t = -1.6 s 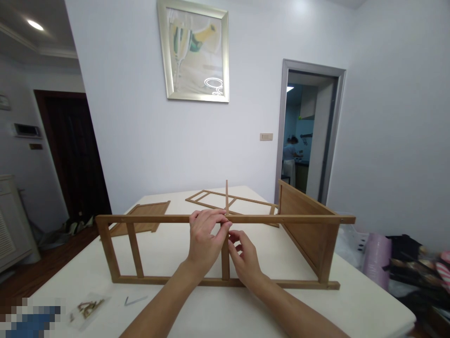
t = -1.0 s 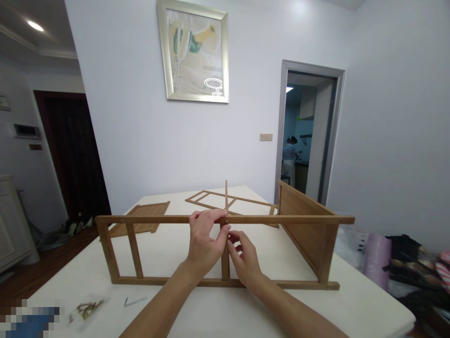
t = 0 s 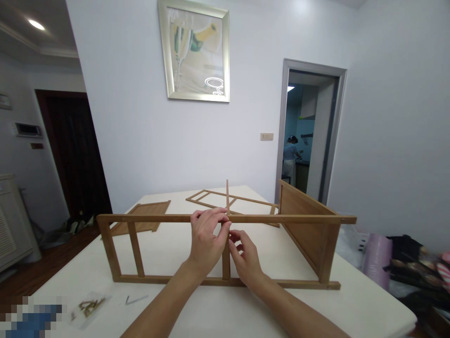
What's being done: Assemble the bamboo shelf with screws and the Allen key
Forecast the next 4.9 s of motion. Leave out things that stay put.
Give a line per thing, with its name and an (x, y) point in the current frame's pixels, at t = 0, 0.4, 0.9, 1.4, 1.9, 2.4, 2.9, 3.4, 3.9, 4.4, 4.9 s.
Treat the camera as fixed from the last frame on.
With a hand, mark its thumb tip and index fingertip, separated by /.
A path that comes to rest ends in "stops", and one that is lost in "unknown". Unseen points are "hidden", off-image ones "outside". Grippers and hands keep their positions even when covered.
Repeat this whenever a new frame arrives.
silver Allen key: (136, 300) (136, 300) (136, 300) (136, 300) (136, 297) (137, 296) (163, 282) (234, 249) (239, 239) (233, 235) (234, 236)
left hand: (225, 219)/(228, 223) (228, 221)/(228, 220) (225, 220)/(230, 222) (219, 220)/(224, 211) (185, 204)/(189, 203) (136, 289)/(139, 292) (155, 285)/(158, 290) (232, 241)/(233, 246) (217, 209)/(233, 204) (221, 215)/(234, 211) (221, 216)/(234, 210)
right hand: (231, 239)/(228, 233) (231, 239)/(228, 233) (231, 240)/(228, 232) (231, 240)/(228, 232) (233, 237)/(232, 231) (239, 234)/(240, 240) (228, 260)/(226, 261) (239, 255)/(234, 245) (250, 247)/(244, 242) (244, 244)/(238, 240) (244, 245)/(237, 239)

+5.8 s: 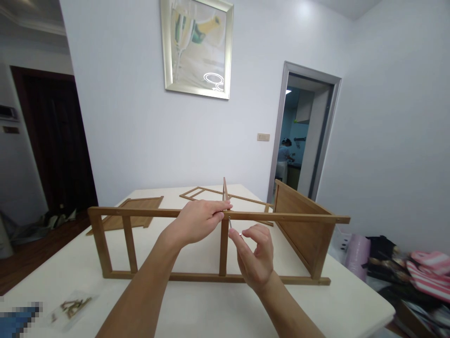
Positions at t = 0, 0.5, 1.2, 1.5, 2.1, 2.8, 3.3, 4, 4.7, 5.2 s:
right hand: (237, 234)/(231, 230) (236, 238)/(232, 228) (235, 242)/(229, 231) (234, 242)/(226, 232) (235, 239)/(224, 231) (231, 241)/(222, 234) (233, 245)/(222, 237) (230, 245)/(223, 233) (229, 241)/(221, 230) (231, 238)/(225, 230)

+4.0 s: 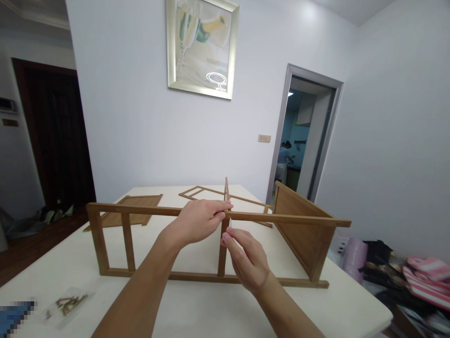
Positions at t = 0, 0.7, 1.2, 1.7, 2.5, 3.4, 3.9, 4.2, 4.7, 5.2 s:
silver Allen key: (230, 224) (229, 221) (230, 224) (230, 223) (231, 226) (230, 228) (230, 229) (233, 236) (230, 225) (229, 224)
right hand: (230, 246)/(225, 234) (230, 242)/(223, 230) (232, 239)/(226, 231) (235, 240)/(223, 228) (233, 237)/(230, 234) (238, 238)/(224, 242) (235, 240)/(226, 238) (236, 240)/(225, 238) (226, 232)/(232, 237) (230, 236)/(223, 231)

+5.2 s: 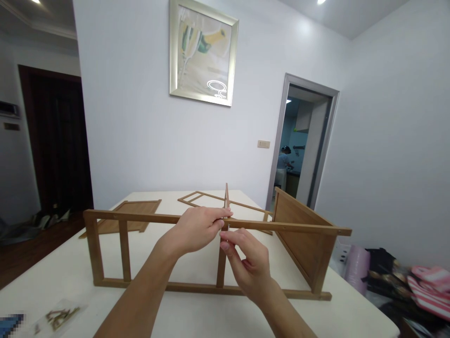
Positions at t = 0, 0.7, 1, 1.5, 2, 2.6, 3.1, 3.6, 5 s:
silver Allen key: (228, 232) (243, 234) (241, 232) (228, 230) (228, 230) (229, 235) stops
right hand: (229, 245)/(222, 239) (250, 243)/(246, 237) (248, 241)/(246, 235) (236, 252)/(231, 247) (238, 252)/(230, 249) (235, 250)/(230, 246) (236, 244)/(235, 248) (237, 251)/(231, 241) (230, 247)/(223, 248)

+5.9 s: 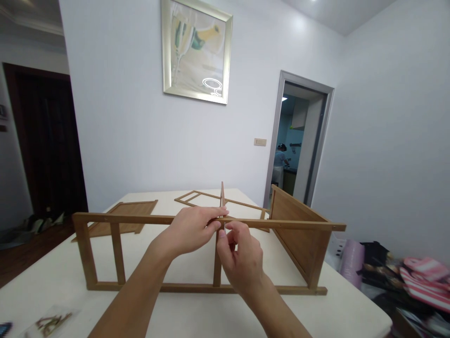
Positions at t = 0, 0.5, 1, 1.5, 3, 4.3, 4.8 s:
silver Allen key: (224, 229) (223, 236) (228, 235) (238, 245) (225, 228) (230, 229) (226, 232)
left hand: (216, 220)/(229, 214) (215, 221)/(229, 213) (217, 220)/(230, 212) (218, 220)/(229, 213) (216, 221)/(228, 213) (224, 227)/(229, 213) (223, 225)/(228, 213)
right hand: (225, 233)/(223, 235) (226, 244)/(223, 237) (231, 241)/(230, 244) (244, 237)/(247, 232) (231, 234)/(224, 230) (237, 233)/(235, 227) (231, 241)/(227, 244)

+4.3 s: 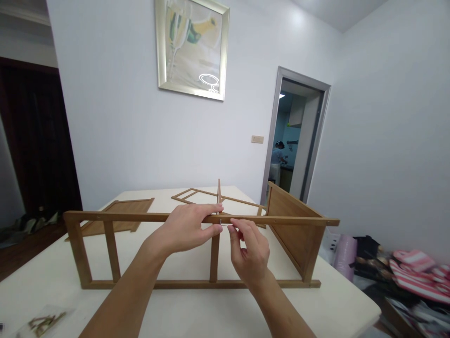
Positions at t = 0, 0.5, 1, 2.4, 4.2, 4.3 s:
silver Allen key: (226, 225) (222, 228) (219, 227) (216, 234) (216, 206) (218, 215)
bamboo shelf panel: (219, 206) (219, 206) (221, 207) (218, 205) (204, 230) (201, 231)
left hand: (219, 224)/(225, 209) (219, 222)/(224, 210) (212, 223)/(223, 209) (211, 216)/(223, 208) (214, 191)/(225, 208) (217, 195)/(223, 215)
right hand: (233, 229)/(231, 224) (227, 238)/(222, 240) (215, 236)/(213, 238) (220, 245)/(214, 227) (221, 207)/(216, 206) (222, 206)/(217, 207)

